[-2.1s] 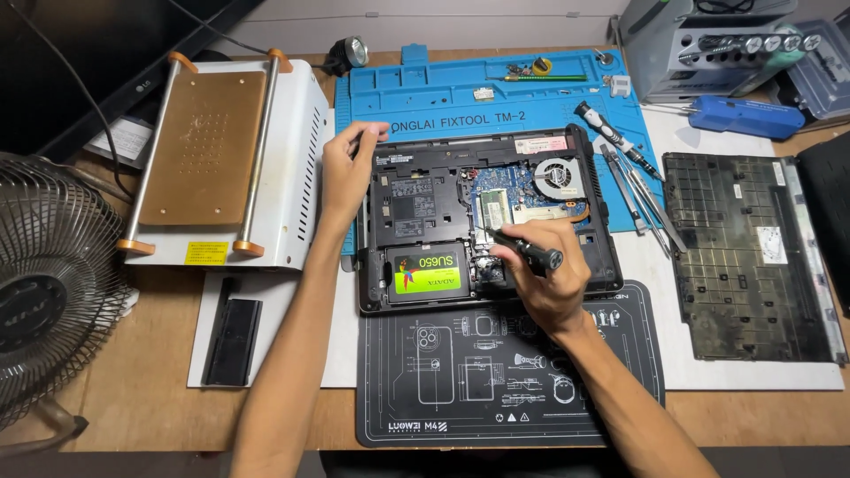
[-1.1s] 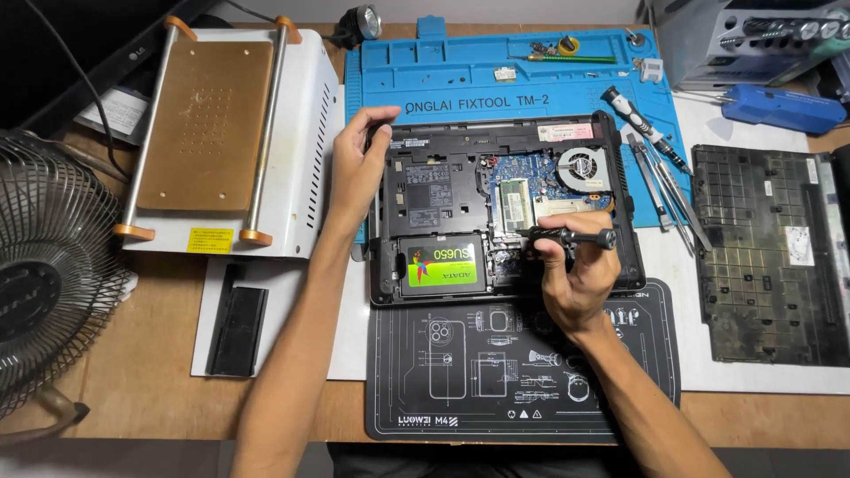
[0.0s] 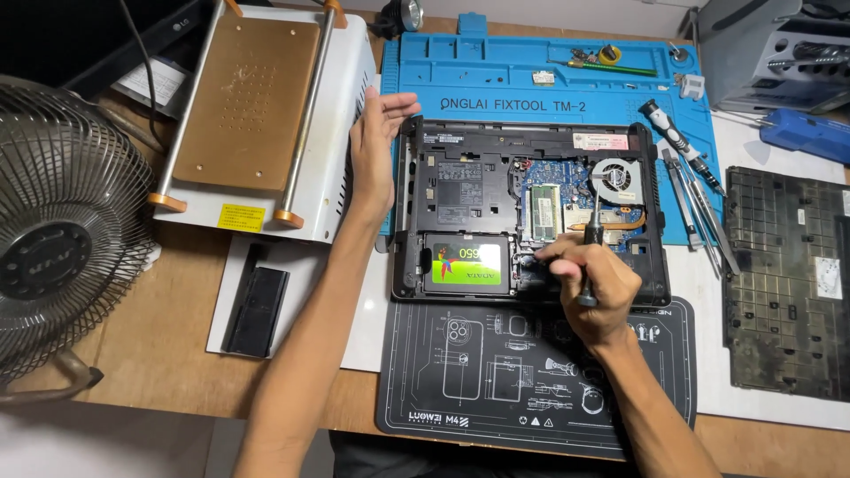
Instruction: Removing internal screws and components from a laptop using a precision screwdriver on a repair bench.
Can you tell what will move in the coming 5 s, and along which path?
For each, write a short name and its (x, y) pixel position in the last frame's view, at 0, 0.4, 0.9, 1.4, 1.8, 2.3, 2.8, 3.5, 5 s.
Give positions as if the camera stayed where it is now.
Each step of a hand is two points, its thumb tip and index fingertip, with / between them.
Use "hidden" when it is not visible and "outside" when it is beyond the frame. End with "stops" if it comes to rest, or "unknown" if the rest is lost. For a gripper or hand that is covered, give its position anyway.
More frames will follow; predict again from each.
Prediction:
black and silver precision screwdriver: (591, 247) (526, 280) (512, 282) (515, 276) (509, 276) (511, 276) (490, 292) (505, 286) (482, 178)
black laptop with exposed internals: (529, 212) (528, 216) (529, 222) (535, 226) (539, 229) (543, 229) (538, 228) (535, 217) (537, 215)
left hand: (369, 93)/(415, 98) (339, 96)/(413, 96) (346, 94)/(413, 100) (434, 116)/(436, 114) (449, 111)/(444, 117) (451, 69)/(459, 82) (427, 94)/(441, 110) (432, 85)/(448, 93) (440, 96)/(453, 98)
right hand: (557, 265)/(558, 270) (470, 322)/(503, 306) (464, 317)/(501, 319) (482, 304)/(504, 315) (485, 308)/(504, 314) (483, 308)/(508, 312) (463, 329)/(486, 314) (466, 305)/(478, 300) (476, 193)/(517, 137)

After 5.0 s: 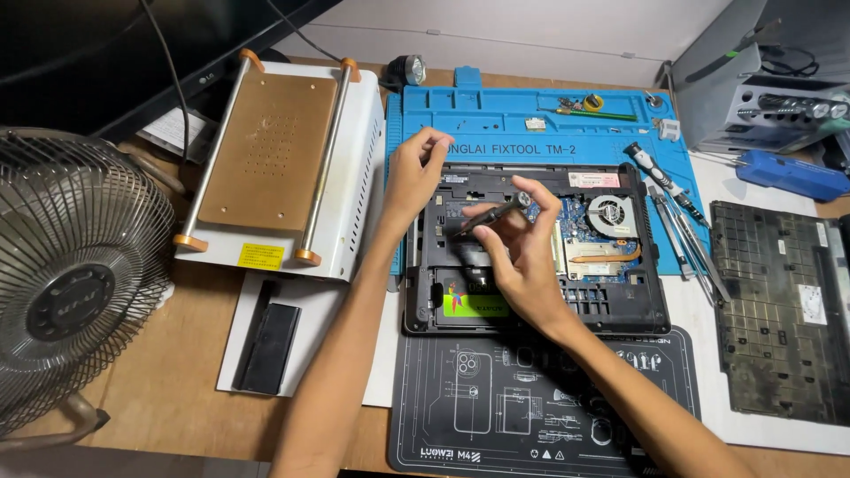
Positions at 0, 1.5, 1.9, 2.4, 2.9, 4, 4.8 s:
black and silver precision screwdriver: (486, 216) (439, 267) stops
left hand: (443, 141)/(454, 142) outside outside outside outside outside outside
right hand: (480, 230)/(517, 180) (433, 284)/(456, 257) stops

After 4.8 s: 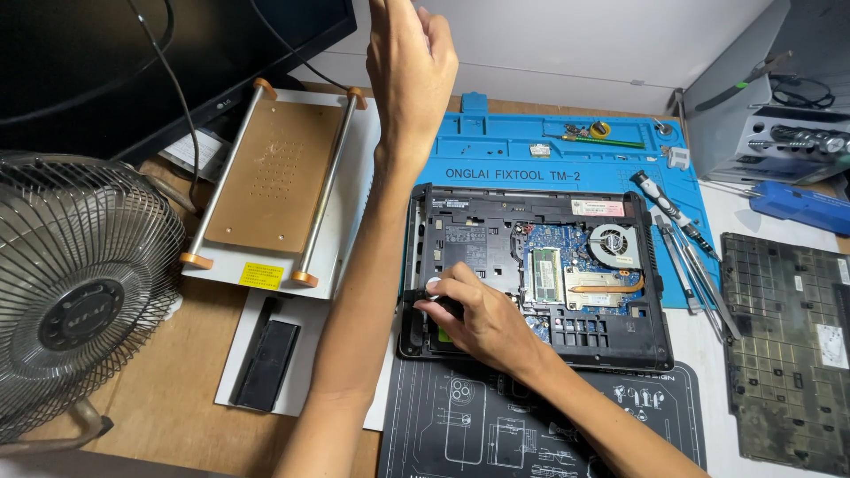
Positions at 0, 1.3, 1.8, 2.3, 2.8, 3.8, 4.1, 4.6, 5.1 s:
left hand: (416, 19)/outside (408, 16)/(403, 0) (403, 18)/outside (421, 113)/(439, 129) (395, 214)/(411, 225) (392, 222)/(411, 238) stops
right hand: (423, 308)/(442, 287) (422, 316)/(422, 296) (424, 311)/(422, 294) (426, 314)/(432, 278) (432, 304)/(429, 275) (428, 306)/(422, 277) (432, 304)/(426, 276) (431, 304)/(426, 273) (428, 309)/(419, 281)

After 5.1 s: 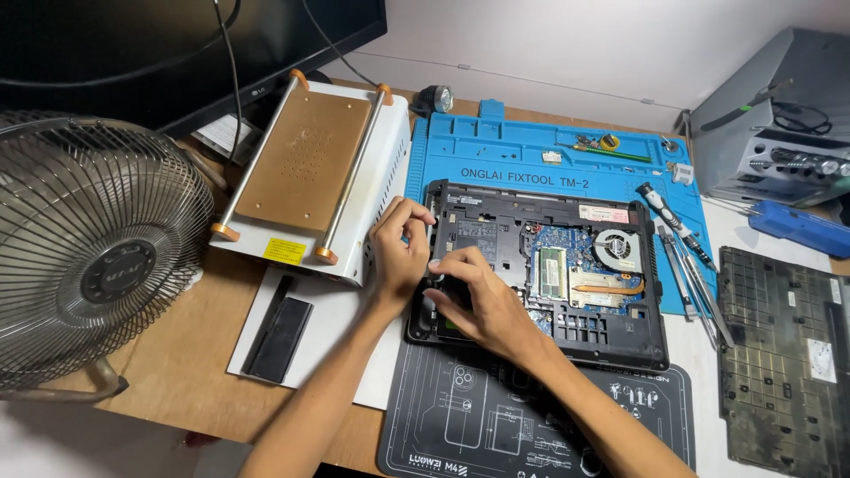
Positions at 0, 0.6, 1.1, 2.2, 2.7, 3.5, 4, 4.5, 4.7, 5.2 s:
black and silver precision screwdriver: (436, 280) (437, 279) (438, 274) (441, 271) (438, 274) (480, 235) (510, 218) stops
left hand: (412, 215)/(430, 229) (411, 215)/(429, 228) (412, 215)/(430, 229) (413, 218)/(431, 231) (414, 218)/(432, 232) (420, 214)/(439, 230) (464, 233)/(465, 240) stops
right hand: (441, 296)/(436, 267) (442, 292)/(438, 265) (440, 290)/(439, 258) (444, 290)/(444, 258) (439, 290)/(435, 258) (484, 237)/(517, 199) (510, 220)/(530, 198) (517, 217)/(522, 204) stops

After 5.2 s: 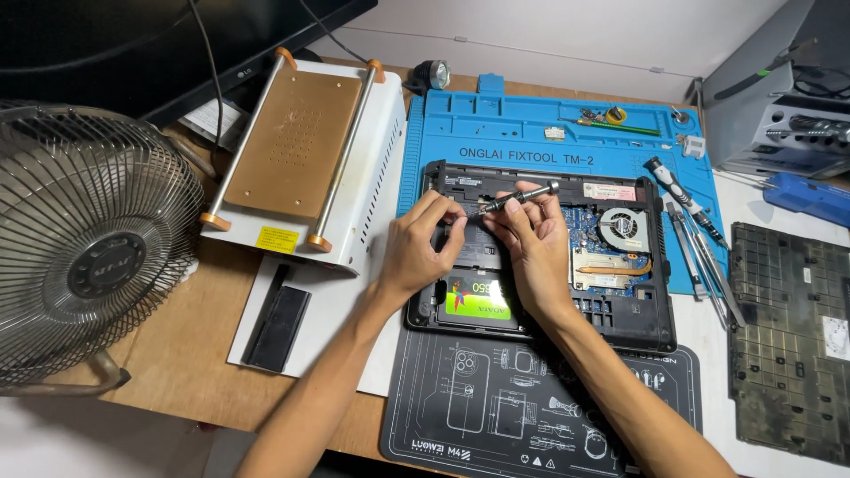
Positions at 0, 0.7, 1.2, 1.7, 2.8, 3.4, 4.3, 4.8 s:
black and silver precision screwdriver: (511, 199) (509, 204) (488, 226) (448, 319) (435, 316) (437, 327) (436, 320) (431, 324)
left hand: (460, 219)/(461, 223) (438, 203)/(438, 204) (441, 205)/(436, 205) (444, 211)/(438, 212) (449, 214)/(443, 213) (467, 163)/(463, 166) (458, 162)/(462, 155) (455, 177)/(453, 161)
right hand: (511, 201)/(519, 187) (506, 205)/(516, 186) (478, 235)/(490, 206) (443, 331)/(466, 316) (430, 328)/(439, 312) (431, 341)/(426, 336) (429, 330)/(427, 317) (429, 331)/(431, 317)

